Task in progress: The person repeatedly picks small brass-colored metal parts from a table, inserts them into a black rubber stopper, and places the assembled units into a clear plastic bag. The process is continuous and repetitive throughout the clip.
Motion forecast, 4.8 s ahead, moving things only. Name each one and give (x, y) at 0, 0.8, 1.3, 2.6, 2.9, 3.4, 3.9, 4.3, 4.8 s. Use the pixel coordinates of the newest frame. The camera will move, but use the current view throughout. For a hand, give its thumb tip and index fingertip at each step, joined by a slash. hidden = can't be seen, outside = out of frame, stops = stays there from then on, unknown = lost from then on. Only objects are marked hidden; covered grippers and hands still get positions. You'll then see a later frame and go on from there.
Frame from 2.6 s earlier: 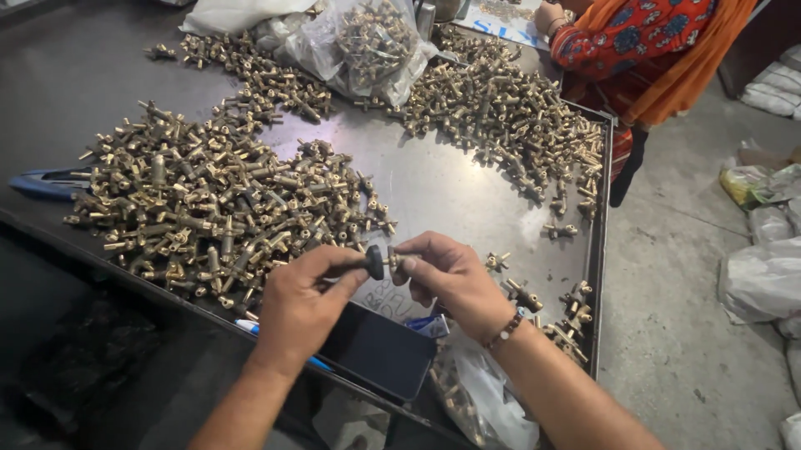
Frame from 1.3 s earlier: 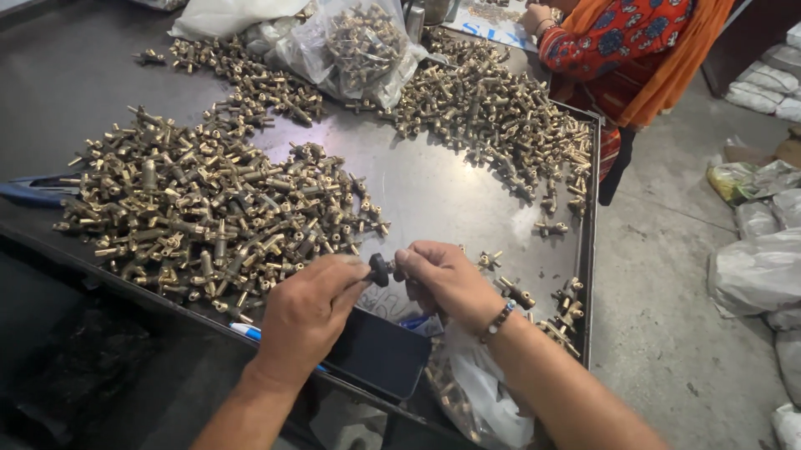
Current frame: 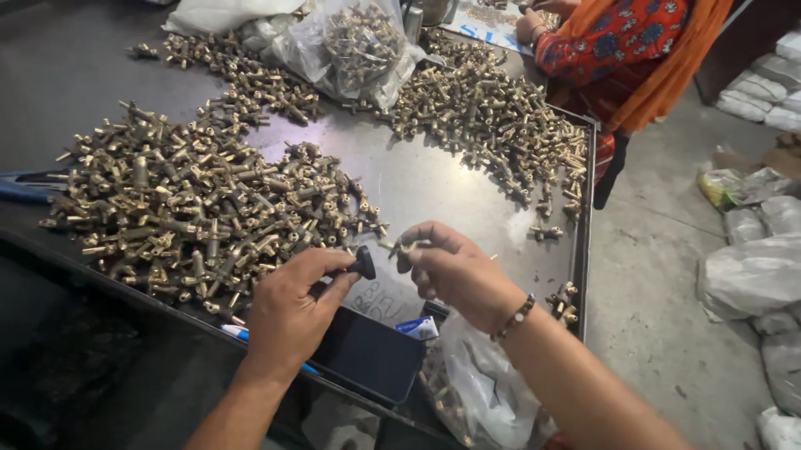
black knob-shaped stopper tool: (363, 262) (375, 274) (376, 276) (367, 273) (364, 266) (365, 269) (363, 266) (373, 277) (374, 276)
small brass valve part: (399, 249) (393, 275) (395, 273) hidden hidden hidden hidden hidden hidden
small brass valve part: hidden hidden hidden (443, 250) (401, 254) (388, 274) (391, 268) (389, 276) (391, 277)
left hand: (355, 278)/(349, 261) (360, 287)/(359, 268) (361, 287)/(360, 270) (359, 285)/(352, 269) (356, 279)/(348, 266) (355, 279)/(351, 263) (354, 277)/(349, 261) (358, 286)/(359, 267) (364, 288)/(364, 270)
right hand: (414, 255)/(405, 244) (398, 270)/(385, 267) (403, 256)/(403, 291) (438, 253)/(452, 246) (402, 262)/(395, 250) (394, 283)/(390, 271) (402, 273)/(400, 262) (398, 287)/(394, 274) (399, 273)/(390, 271)

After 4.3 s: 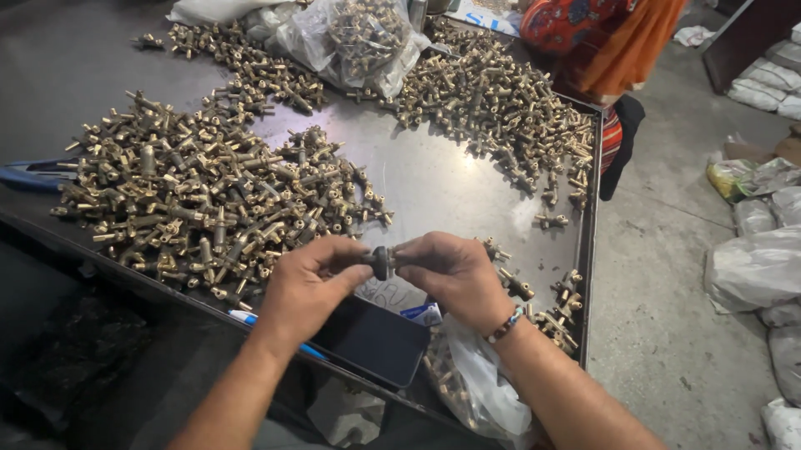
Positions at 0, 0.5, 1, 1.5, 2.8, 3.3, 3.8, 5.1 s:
black knob-shaped stopper tool: (379, 262) (381, 262) (362, 242) (372, 258) (374, 260) (388, 266) (374, 251) (379, 251)
small brass valve part: (396, 262) (397, 264) (408, 187) hidden hidden hidden hidden hidden
small brass valve part: (496, 250) (496, 250) (488, 249) (483, 248) (403, 262) (407, 263) hidden hidden
small brass valve part: (517, 285) (517, 285) (517, 285) (517, 285) (517, 285) (517, 285) hidden (412, 245)
left hand: (365, 271)/(366, 253) (371, 274)/(370, 256) (351, 254)/(341, 242) (363, 271)/(357, 254) (357, 265)/(362, 252) (373, 278)/(371, 264) (364, 262)/(356, 247) (366, 264)/(361, 249)
right hand: (404, 273)/(400, 260) (405, 259)/(397, 257) (426, 201)/(417, 176) (483, 250)/(496, 232) (404, 277)/(404, 260) (417, 254)/(413, 260) (413, 181)/(403, 138) (424, 248)/(412, 244)

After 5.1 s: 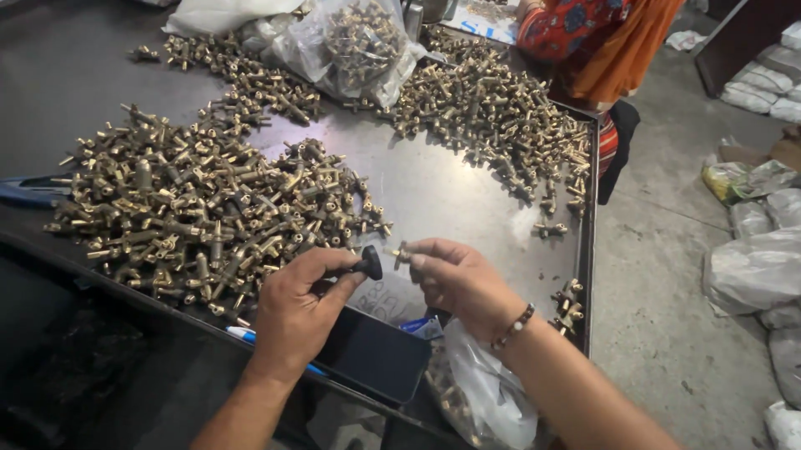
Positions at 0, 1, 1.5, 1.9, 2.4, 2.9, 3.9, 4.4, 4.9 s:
black knob-shaped stopper tool: (370, 262) (375, 272) (371, 262) (383, 271) (382, 276) (386, 281) (388, 285) (387, 289) (386, 275)
small brass valve part: (403, 256) (394, 272) (379, 177) hidden hidden hidden hidden hidden hidden
small brass valve part: hidden hidden hidden hidden hidden hidden (475, 268) (475, 268) (422, 243)
small bunch of brass parts: (566, 309) (566, 309) (566, 309) (566, 309) (566, 309) (579, 317) (543, 267) (476, 236) (479, 235)
left hand: (358, 276)/(353, 261) (366, 286)/(367, 266) (359, 274)/(351, 259) (370, 281)/(366, 265) (371, 287)/(368, 270) (373, 291)/(370, 274) (375, 295)/(371, 280) (377, 298)/(372, 284) (372, 290)/(370, 270)
right hand: (416, 258)/(404, 255) (399, 273)/(398, 284) (396, 210)/(387, 183) (479, 255)/(469, 230) (594, 300)/(568, 279) (565, 365)/(557, 285) (519, 310)/(514, 241) (460, 257)/(462, 217) (433, 252)/(430, 239)

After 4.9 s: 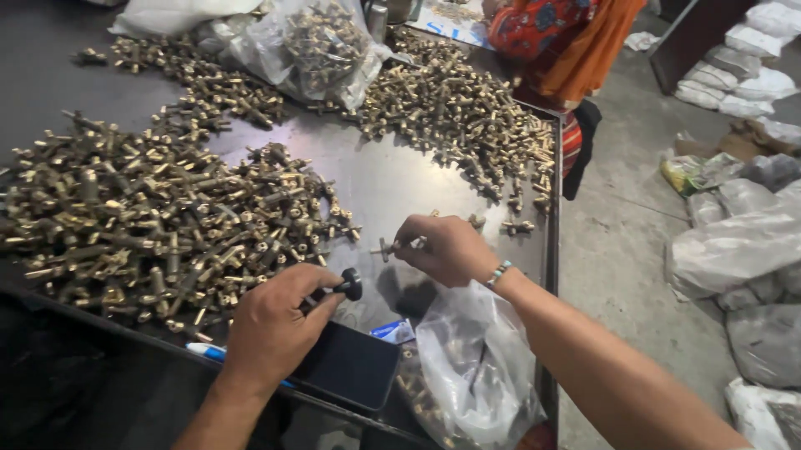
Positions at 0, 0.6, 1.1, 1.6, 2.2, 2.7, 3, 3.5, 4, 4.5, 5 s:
black knob-shaped stopper tool: (350, 284) (326, 264) (338, 274) (331, 271) (323, 268) (332, 273) (334, 274) (327, 266) (339, 274) (334, 273) (316, 261)
small brass valve part: (388, 249) (352, 259) (358, 275) (351, 269) hidden hidden hidden hidden hidden hidden hidden
small brass valve part: hidden (422, 226) (422, 226) (422, 226) (425, 227) (427, 228) (418, 198) (362, 255) (357, 273) (352, 271) (369, 230)
left hand: (336, 300)/(333, 280) (314, 277)/(307, 262) (324, 288)/(320, 267) (322, 285)/(320, 266) (315, 281)/(306, 266) (320, 288)/(314, 272) (322, 290)/(314, 271) (317, 280)/(310, 264) (325, 286)/(322, 267) (327, 291)/(324, 271) (312, 279)/(303, 263)
right hand: (400, 258)/(397, 245) (368, 259)/(356, 260) (363, 275)/(353, 265) (358, 269)/(356, 272) (350, 221)/(338, 179) (432, 230)/(427, 223) (420, 211)/(425, 207) (377, 246)/(366, 259) (364, 267)/(354, 266) (360, 269)/(354, 273) (379, 217)/(371, 242)

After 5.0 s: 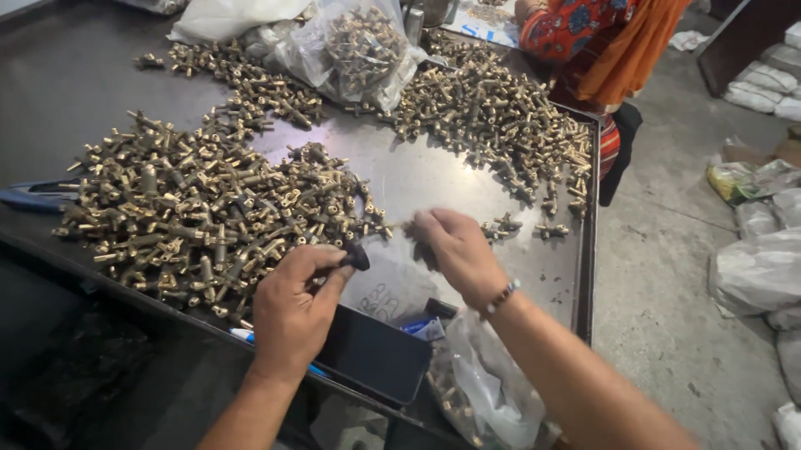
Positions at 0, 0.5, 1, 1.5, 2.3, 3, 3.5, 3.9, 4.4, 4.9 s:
black knob-shaped stopper tool: (357, 255) (373, 271) (373, 273) (368, 264) (367, 268) (369, 266) (374, 273) (367, 273) (372, 271) (367, 283)
small brass valve part: (453, 248) (449, 249) (418, 238) (377, 311) (393, 282) (397, 260) (395, 272) (389, 269) (394, 269) (391, 279)
left hand: (352, 272)/(345, 256) (362, 284)/(356, 269) (362, 286)/(357, 269) (356, 275)/(350, 262) (359, 279)/(351, 266) (358, 277)/(354, 263) (362, 285)/(360, 264) (354, 281)/(360, 268) (359, 285)/(359, 266) (356, 292)/(357, 272)
right hand: (417, 214)/(408, 238) (463, 249)/(472, 236) (430, 245)/(431, 225) (389, 300)/(381, 275) (389, 293)/(391, 283) (413, 253)/(403, 249) (396, 276)/(392, 265) (388, 283)/(385, 269) (399, 266)/(391, 269) (391, 292)/(385, 277)

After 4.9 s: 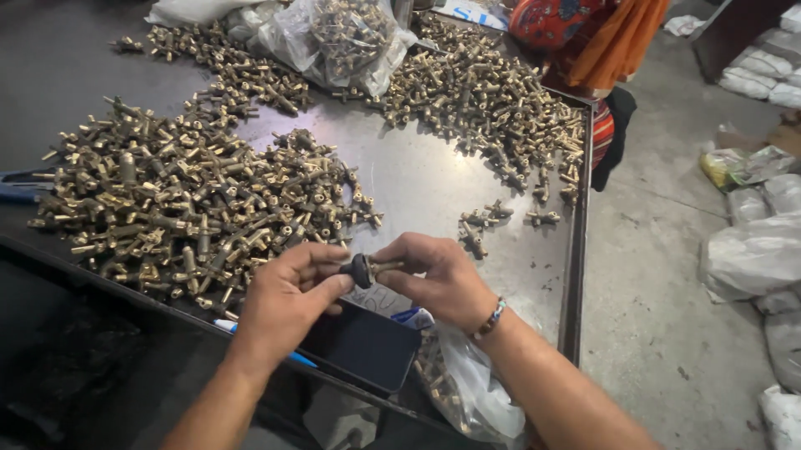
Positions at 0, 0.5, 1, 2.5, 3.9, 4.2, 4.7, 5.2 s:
black knob-shaped stopper tool: (359, 270) (364, 255) (367, 263) (367, 264) (365, 260) (374, 261) (403, 265) (378, 289)
small brass valve part: (383, 266) (385, 253) (387, 259) (390, 261) (387, 259) (401, 259) (517, 254) hidden
left hand: (348, 280)/(348, 259) (353, 271)/(350, 251) (352, 275)/(350, 258) (351, 277)/(350, 256) (350, 272)/(350, 247) (358, 273)/(359, 251) (391, 277)/(388, 263) (371, 297)/(362, 279)
right hand: (383, 279)/(377, 264) (387, 261)/(383, 247) (389, 262)/(380, 258) (389, 270)/(377, 263) (388, 267)/(379, 249) (402, 265)/(395, 255) (524, 257)/(519, 250) (551, 314)/(553, 298)

